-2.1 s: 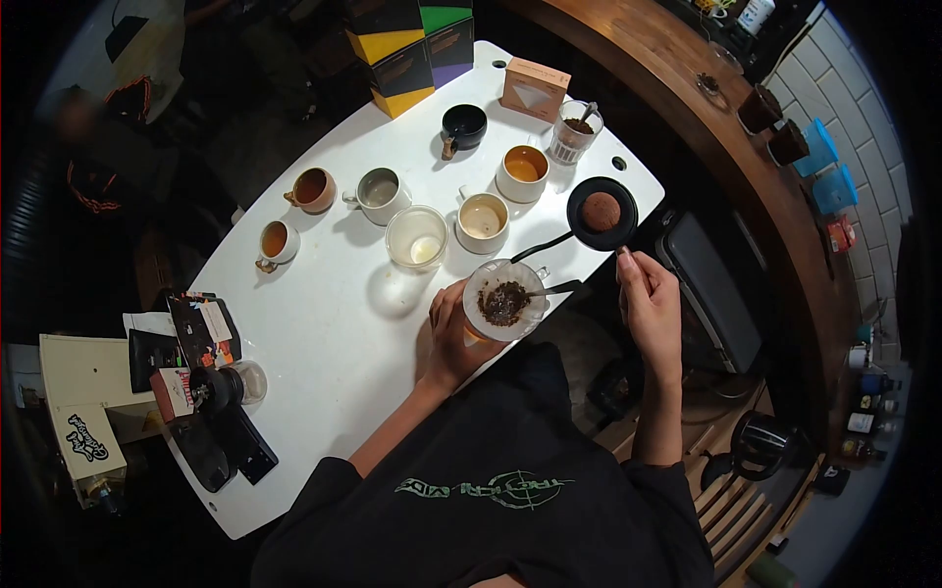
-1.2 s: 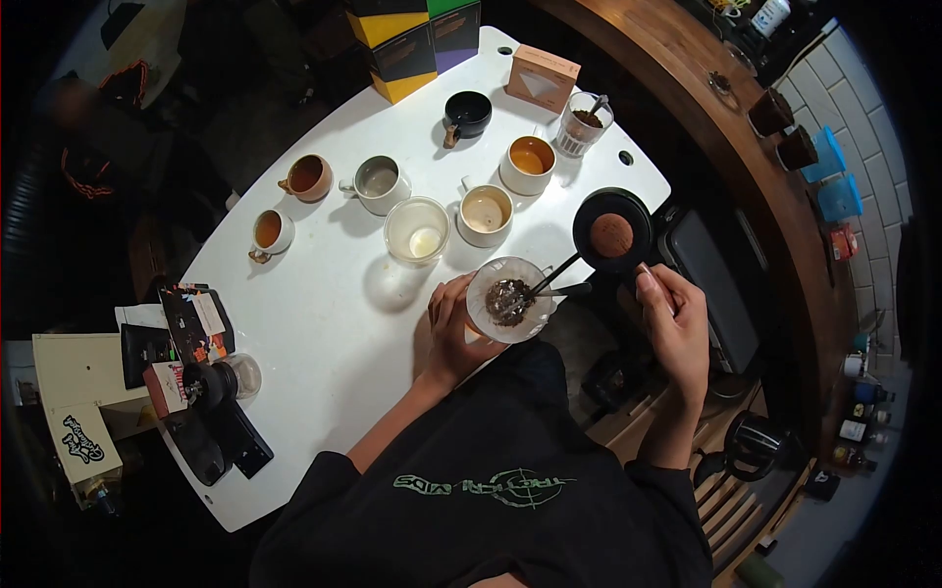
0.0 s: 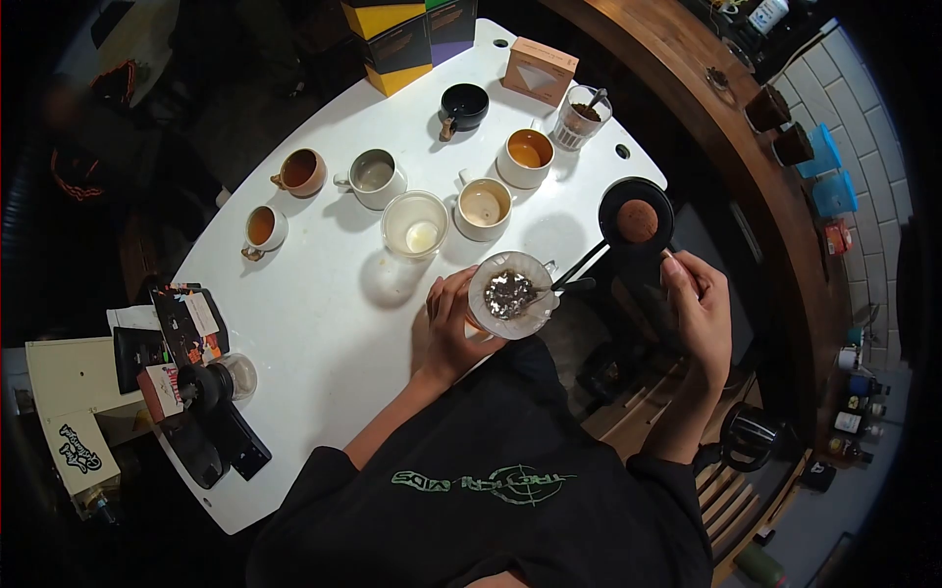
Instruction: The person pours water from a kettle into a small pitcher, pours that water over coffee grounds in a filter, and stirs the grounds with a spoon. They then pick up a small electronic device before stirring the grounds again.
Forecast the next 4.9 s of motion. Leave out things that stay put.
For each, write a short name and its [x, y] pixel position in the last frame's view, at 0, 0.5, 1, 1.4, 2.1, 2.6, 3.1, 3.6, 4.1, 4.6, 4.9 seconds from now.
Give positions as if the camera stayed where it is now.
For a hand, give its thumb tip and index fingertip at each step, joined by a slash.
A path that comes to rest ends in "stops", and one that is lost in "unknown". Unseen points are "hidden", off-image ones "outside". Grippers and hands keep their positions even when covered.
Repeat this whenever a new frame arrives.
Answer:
black gooseneck kettle: [636, 218] [642, 209] [634, 206] [610, 202] [603, 207] [594, 216] [577, 212] stops
metal spoon: [559, 288] [559, 288] [559, 288] [559, 288] [559, 288] [559, 288] [559, 288] [559, 288] [528, 305] [533, 305] [536, 303]
right hand: [666, 258]/[663, 287] [669, 251]/[670, 282] [662, 245]/[659, 275] [642, 240]/[640, 269] [635, 237]/[628, 268] [611, 238]/[605, 262] [589, 235]/[577, 257] [565, 285]/[586, 290] [535, 323]/[552, 312] [534, 316]/[548, 312] [549, 303]/[555, 305]

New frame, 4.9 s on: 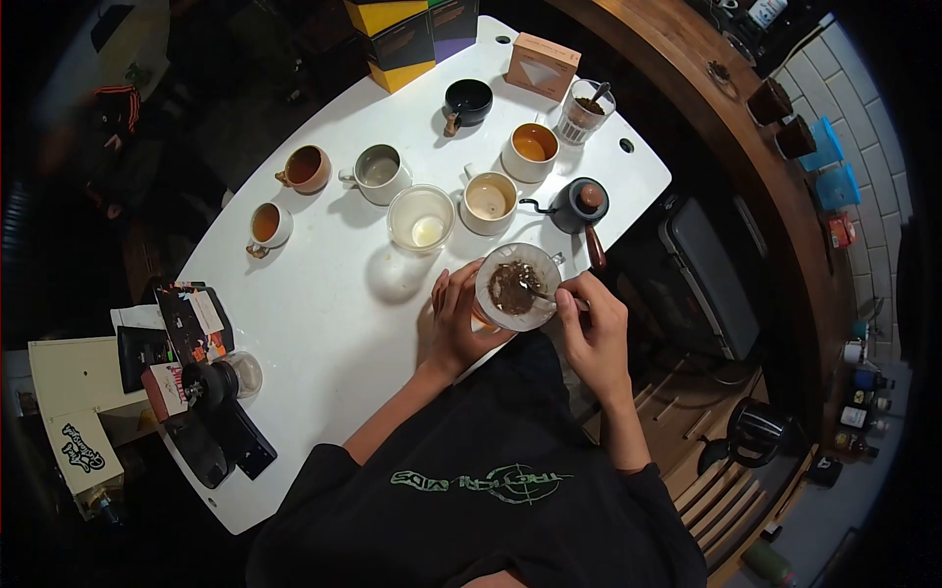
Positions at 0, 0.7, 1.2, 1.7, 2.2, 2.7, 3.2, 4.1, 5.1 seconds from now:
right hand: [558, 293]/[564, 296] [586, 272]/[577, 290] [553, 308]/[563, 302] [556, 303]/[565, 303] [569, 305]/[578, 305] [562, 312]/[572, 307] [564, 298]/[570, 302] [566, 303]/[575, 301] [584, 285]/[588, 294]

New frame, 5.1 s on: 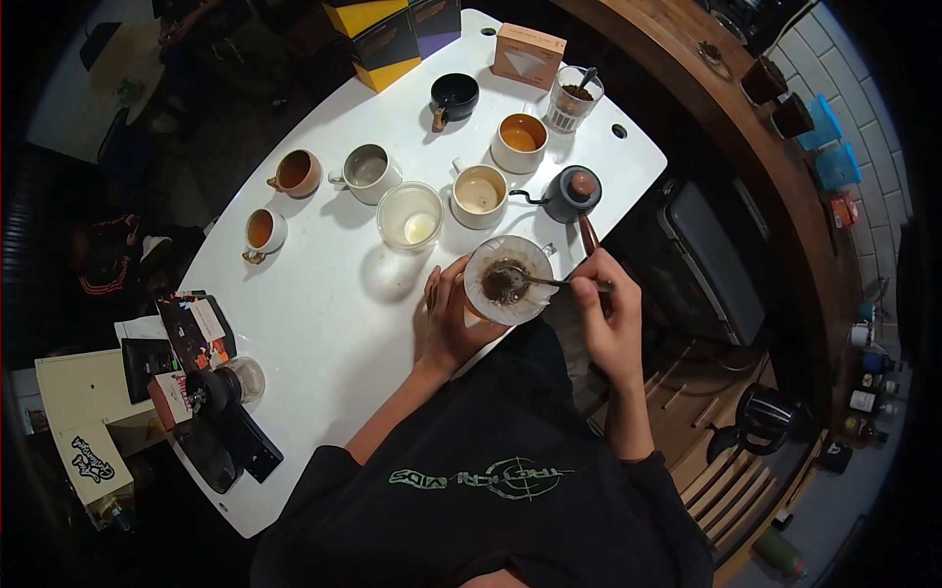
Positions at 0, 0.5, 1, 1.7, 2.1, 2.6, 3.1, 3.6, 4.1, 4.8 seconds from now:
metal spoon: [545, 281] [541, 280] [529, 291] [531, 298] [541, 287] [544, 280] [557, 271] stops
left hand: [507, 317]/[479, 266] [506, 323]/[478, 265] [508, 321]/[477, 265] [507, 320]/[478, 267] [507, 321]/[477, 266] [508, 322]/[478, 264] [507, 327]/[469, 266] [463, 296]/[453, 277] [459, 285]/[461, 290] [459, 285]/[466, 295]
right hand: [572, 276]/[578, 285] [552, 292]/[564, 294] [543, 301]/[553, 300] [539, 310]/[551, 302] [545, 302]/[561, 299] [545, 288]/[569, 272] [594, 290]/[584, 293] [544, 320]/[550, 287] [495, 323]/[518, 268] [491, 326]/[505, 270]

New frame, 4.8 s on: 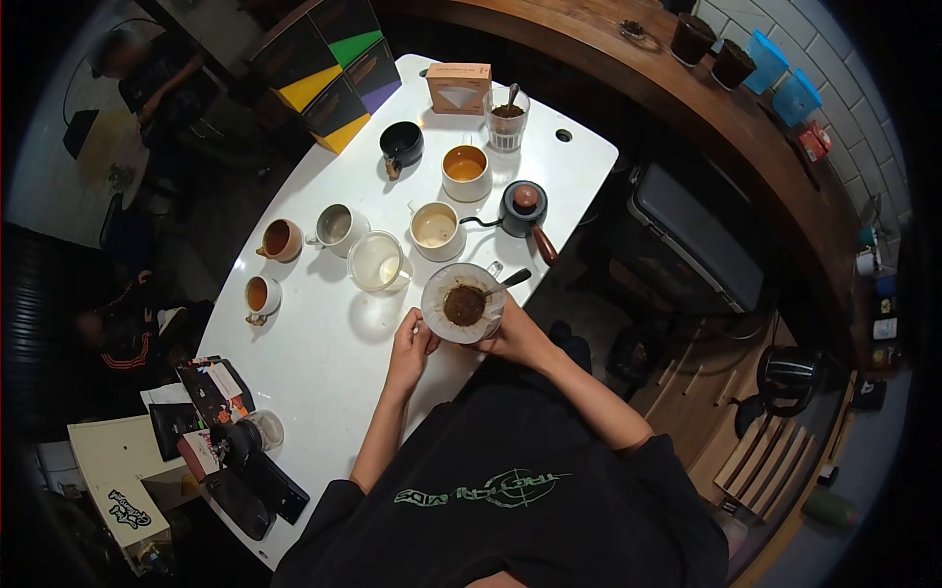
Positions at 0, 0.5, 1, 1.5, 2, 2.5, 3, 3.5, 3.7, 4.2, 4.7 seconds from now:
glass carafe with filter dripper: [462, 306] [467, 305] [465, 303] [464, 302] [467, 304] [468, 304] [469, 302] [469, 300] [468, 299] [474, 296] [488, 290]
left hand: [428, 315]/[437, 322] [433, 315]/[440, 322] [440, 318]/[438, 321] [441, 320]/[445, 316] [437, 316]/[444, 322] [430, 312]/[435, 329] [426, 308]/[437, 330] [428, 305]/[442, 325] [429, 304]/[446, 320] [431, 303]/[450, 312] [440, 298]/[460, 284]
right hand: [464, 346]/[466, 293] [475, 349]/[478, 290] [507, 324]/[507, 286] [513, 304]/[503, 289] [503, 325]/[497, 287] [479, 343]/[472, 293] [470, 341]/[462, 295] [471, 338]/[471, 289] [473, 338]/[470, 289] [479, 343]/[478, 288] [502, 343]/[514, 281]

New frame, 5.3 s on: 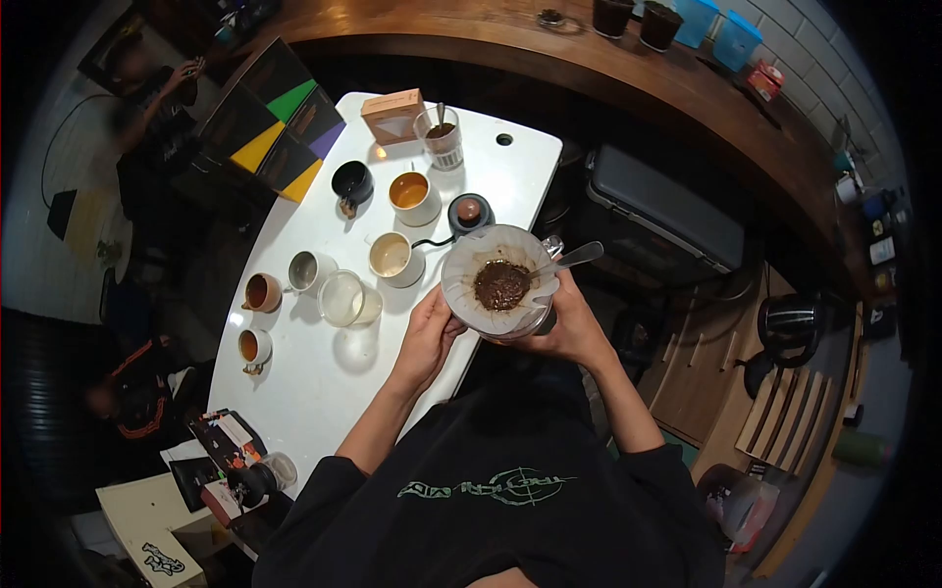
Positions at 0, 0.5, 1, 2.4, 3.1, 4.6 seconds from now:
glass carafe with filter dripper: [499, 285] [580, 251] [675, 176] [734, 88] [733, 85] [746, 80]
metal spoon: [558, 265] [558, 265] [558, 265] [558, 265] [558, 265] [709, 97]
left hand: [447, 291]/[468, 277] [527, 244]/[545, 255] [636, 160]/[645, 182] [719, 72]/[722, 86] [718, 70]/[720, 85] [750, 97]/[722, 61]
right hand: [509, 340]/[524, 264] [575, 311]/[604, 238] [677, 231]/[692, 171] [748, 118]/[736, 87] [748, 120]/[740, 87] [786, 54]/[785, 53]

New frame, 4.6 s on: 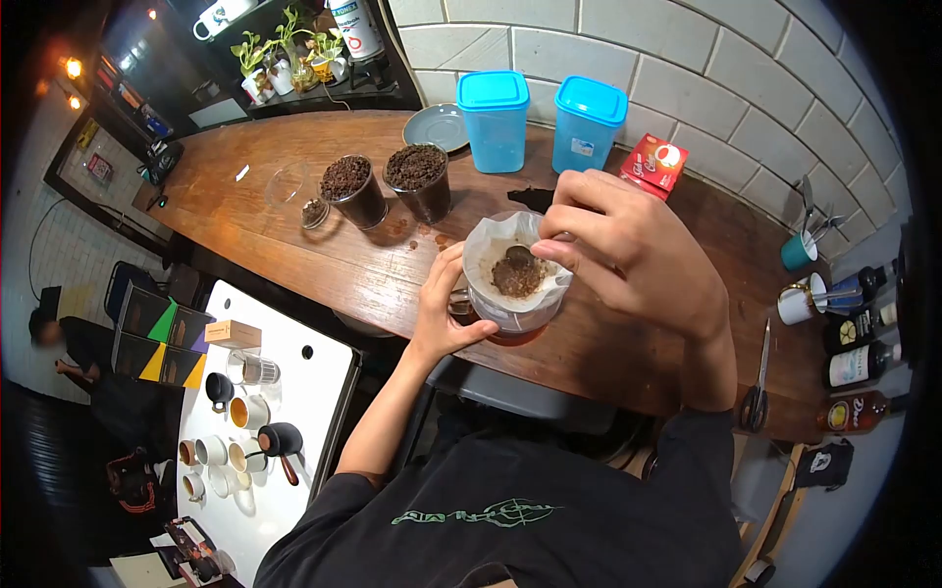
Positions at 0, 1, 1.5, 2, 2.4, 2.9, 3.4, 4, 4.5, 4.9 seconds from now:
metal spoon: [530, 254] [546, 258] [549, 273] [522, 266] [543, 253] [539, 258] [543, 263] [554, 242] [526, 247] [525, 259]
right hand: [548, 254]/[562, 237] [558, 266]/[576, 249] [550, 285]/[567, 261] [532, 257]/[549, 251] [555, 241]/[573, 232] [544, 252]/[546, 241] [563, 251]/[561, 245] [554, 235]/[558, 226] [527, 243]/[536, 230] [534, 249]/[536, 237]

